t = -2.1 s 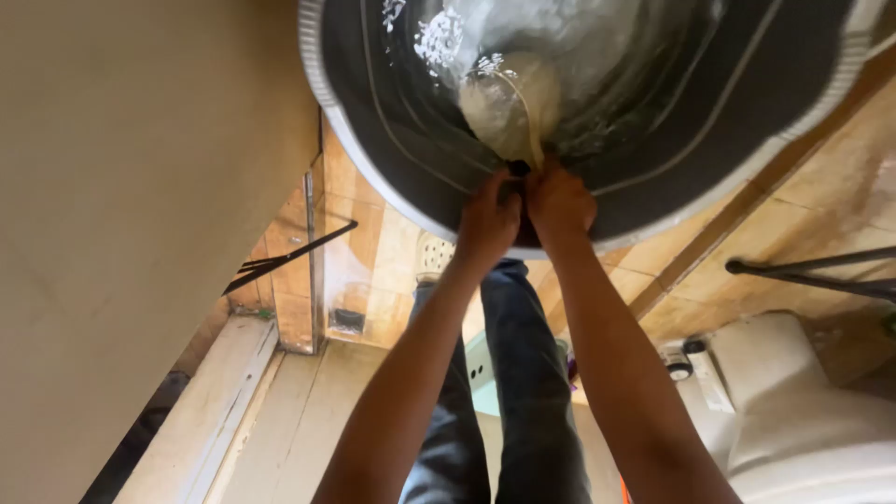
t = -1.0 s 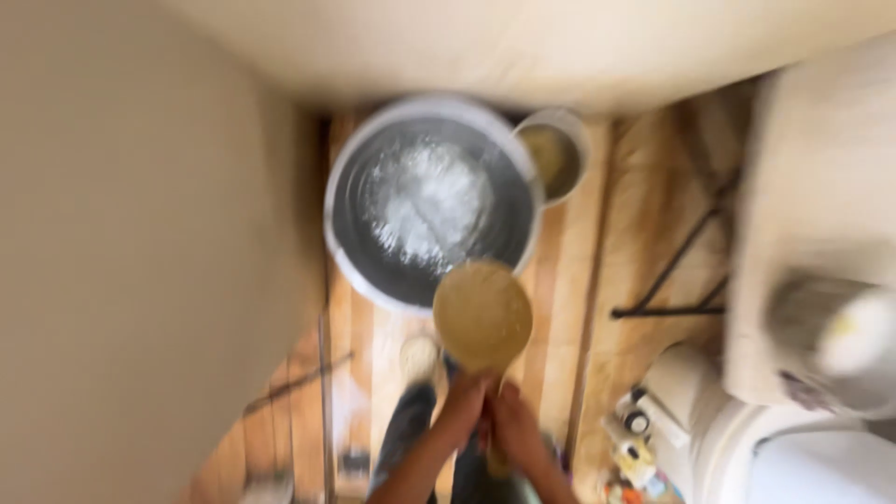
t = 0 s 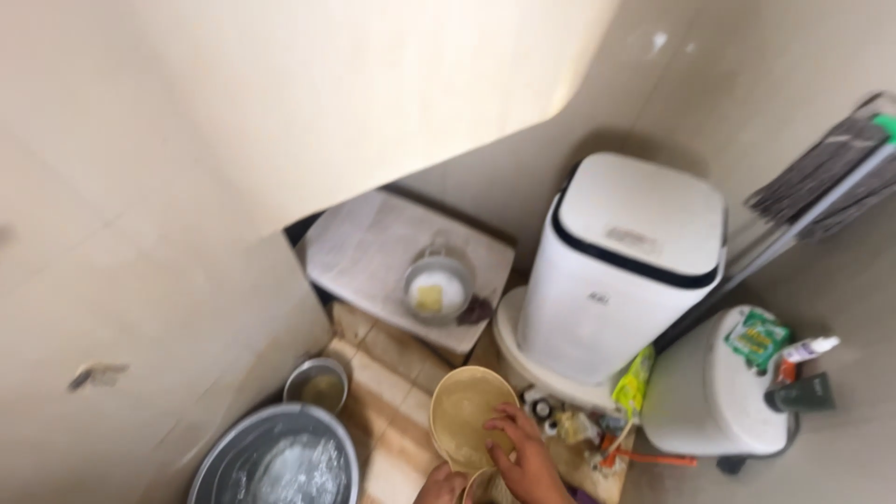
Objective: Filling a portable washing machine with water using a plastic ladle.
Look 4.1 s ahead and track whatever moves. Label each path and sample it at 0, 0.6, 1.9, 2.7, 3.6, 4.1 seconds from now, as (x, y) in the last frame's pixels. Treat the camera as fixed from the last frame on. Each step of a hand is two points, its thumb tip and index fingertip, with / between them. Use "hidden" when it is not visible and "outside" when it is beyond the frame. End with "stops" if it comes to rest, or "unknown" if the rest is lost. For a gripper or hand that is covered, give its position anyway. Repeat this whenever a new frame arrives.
beige plastic ladle: (473, 417) (523, 268) (540, 185) (546, 166) stops
left hand: (468, 493)/(476, 500) (526, 315)/(525, 318) (554, 216)/(559, 220) (558, 204)/(558, 208) (553, 205)/(552, 208) (560, 205)/(559, 210)
right hand: (491, 447)/(489, 427) (549, 295)/(563, 265) (566, 233)/(577, 207) stops

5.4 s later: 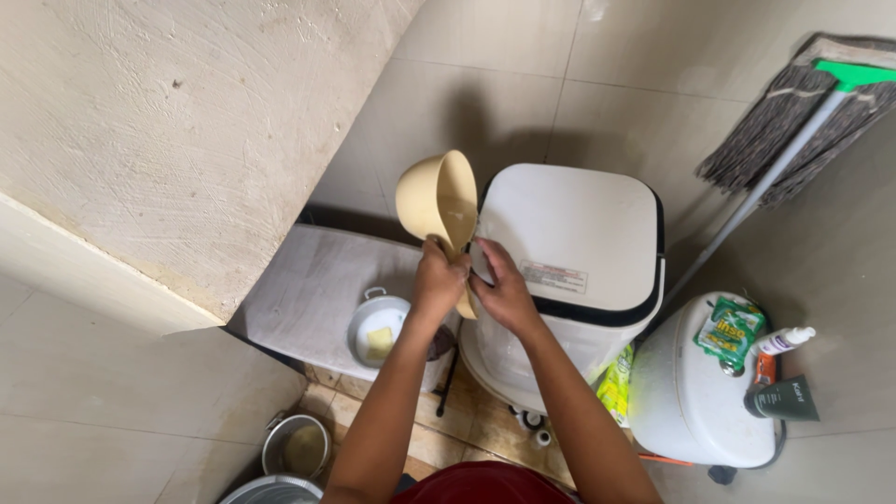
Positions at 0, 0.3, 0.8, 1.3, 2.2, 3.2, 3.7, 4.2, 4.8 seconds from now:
beige plastic ladle: (437, 202) (435, 200) (437, 207) (425, 322) outside (319, 440) (340, 404) (327, 373) (281, 382)
metal pot with suds and yellow sponge: (382, 332) (382, 332) (382, 332) (382, 332) (382, 332) (382, 332) (382, 332) (373, 324) (340, 335)
left hand: (465, 255)/(446, 245) (465, 258)/(443, 245) (463, 278)/(440, 260) (451, 391)/(432, 372) outside (352, 466)/(354, 461) (380, 417)/(378, 411) (369, 373)/(367, 371) (322, 381)/(313, 379)
right hand: (470, 277)/(477, 237) (469, 279)/(476, 237) (468, 281)/(479, 243) (468, 374)/(459, 357) outside (377, 418)/(380, 413) (409, 388)/(415, 383) (380, 354)/(383, 345) (329, 350)/(348, 348)

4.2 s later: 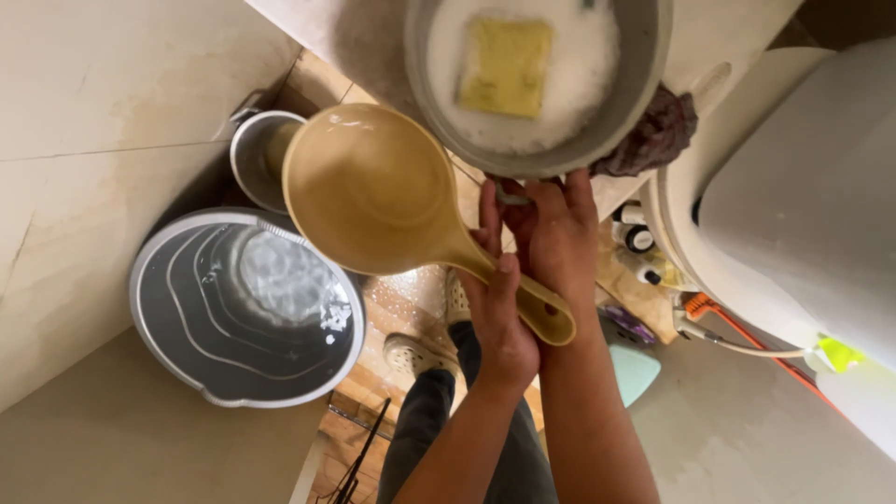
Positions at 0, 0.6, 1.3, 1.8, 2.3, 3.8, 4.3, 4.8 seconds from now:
beige plastic ladle: (372, 190) (229, 152) (236, 322) (267, 292) (300, 293) (261, 444) outside hidden
metal pot with suds and yellow sponge: (538, 63) (418, 52) hidden hidden hidden outside stops
left hand: (507, 257)/(483, 213) (361, 223)/(325, 167) (286, 359)/(300, 351) (306, 308)/(321, 319) (330, 313)/(344, 322) outside/(305, 498) unknown
right hand: (533, 176)/(543, 146) (387, 116)/(429, 97) (274, 363)/(280, 359) (302, 334)/(305, 318) (315, 341)/(313, 329) outside outside unknown

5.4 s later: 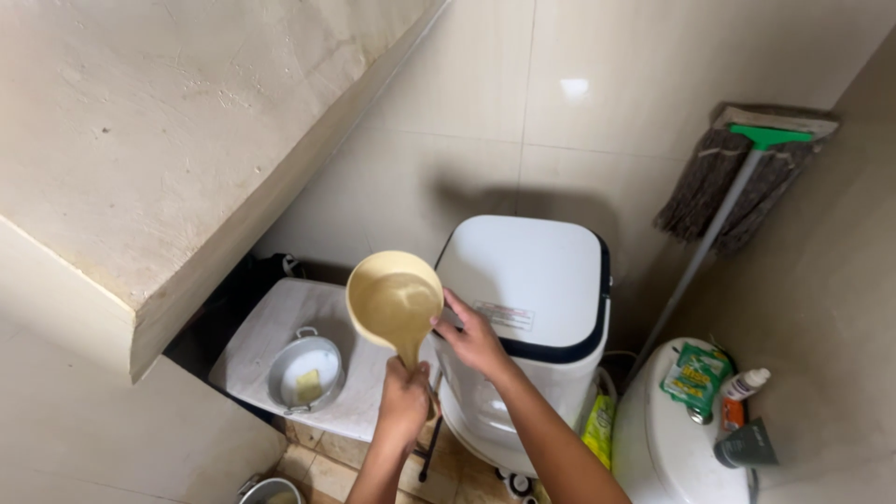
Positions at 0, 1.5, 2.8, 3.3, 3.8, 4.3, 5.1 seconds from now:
beige plastic ladle: (395, 300) (396, 261) (401, 240) (387, 305) (368, 428) outside outside
left hand: (425, 362)/(421, 364) (416, 318)/(408, 302) (417, 329)/(393, 293) (425, 387)/(405, 364) outside/(392, 490) outside outside
right hand: (434, 320)/(444, 287) (431, 323)/(434, 286) (426, 324)/(427, 293) (433, 387)/(428, 365) (408, 496)/(403, 479) outside outside

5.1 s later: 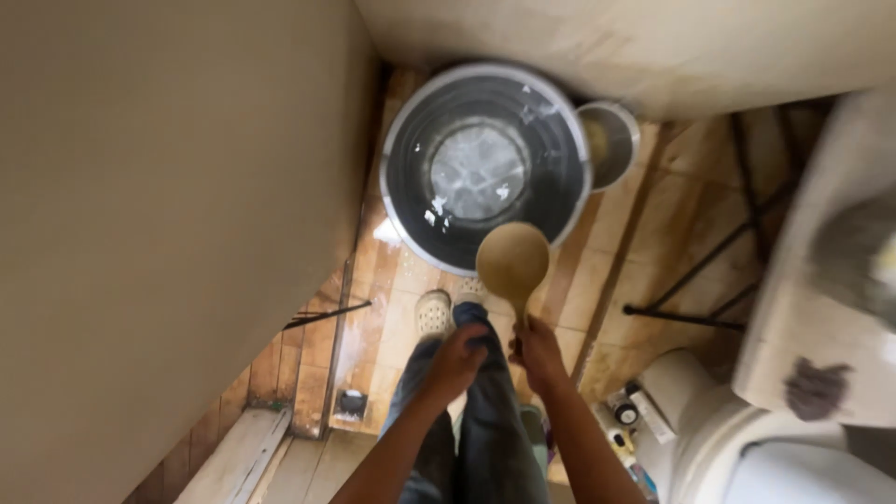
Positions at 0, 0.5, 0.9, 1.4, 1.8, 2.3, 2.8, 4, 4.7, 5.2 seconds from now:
beige plastic ladle: (512, 262) (484, 204) (458, 195) (461, 197) (498, 241) (587, 364) (732, 480) outside outside outside
left hand: (485, 347)/(483, 326) (489, 243)/(491, 243) (473, 237)/(475, 231) (476, 235)/(476, 236) (519, 285)/(511, 277) (565, 463)/(570, 420) outside outside outside outside
right hand: (517, 323)/(512, 325) (493, 243)/(486, 236) (473, 233)/(469, 226) (485, 243)/(480, 244) (529, 307)/(514, 302) (537, 463)/(538, 421) outside outside outside outside

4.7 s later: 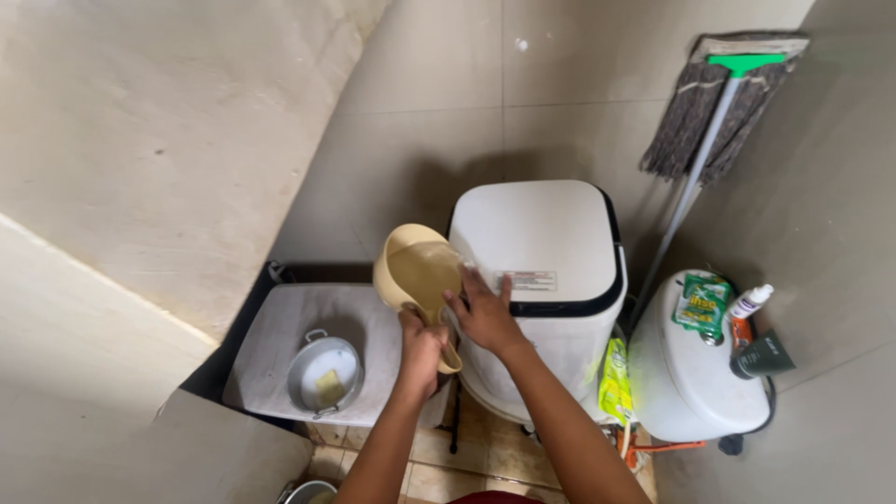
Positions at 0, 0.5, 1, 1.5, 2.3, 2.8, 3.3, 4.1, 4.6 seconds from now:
beige plastic ladle: (419, 273) (409, 255) (408, 250) (404, 245) (415, 227) (429, 222) (425, 255) (483, 339) (445, 413)
left hand: (442, 331)/(429, 305) (441, 311)/(425, 291) (445, 304)/(423, 289) (442, 302)/(418, 285) (449, 295)/(427, 277) (457, 303)/(424, 273) (452, 328)/(433, 304) (497, 417)/(494, 398) (501, 461)/(500, 461)
right hand: (448, 294)/(463, 266) (450, 296)/(456, 268) (445, 301)/(443, 271) (455, 309)/(443, 268) (447, 296)/(446, 264) (445, 304)/(450, 267) (451, 314)/(447, 302) (490, 398)/(482, 396) (490, 433)/(485, 432)

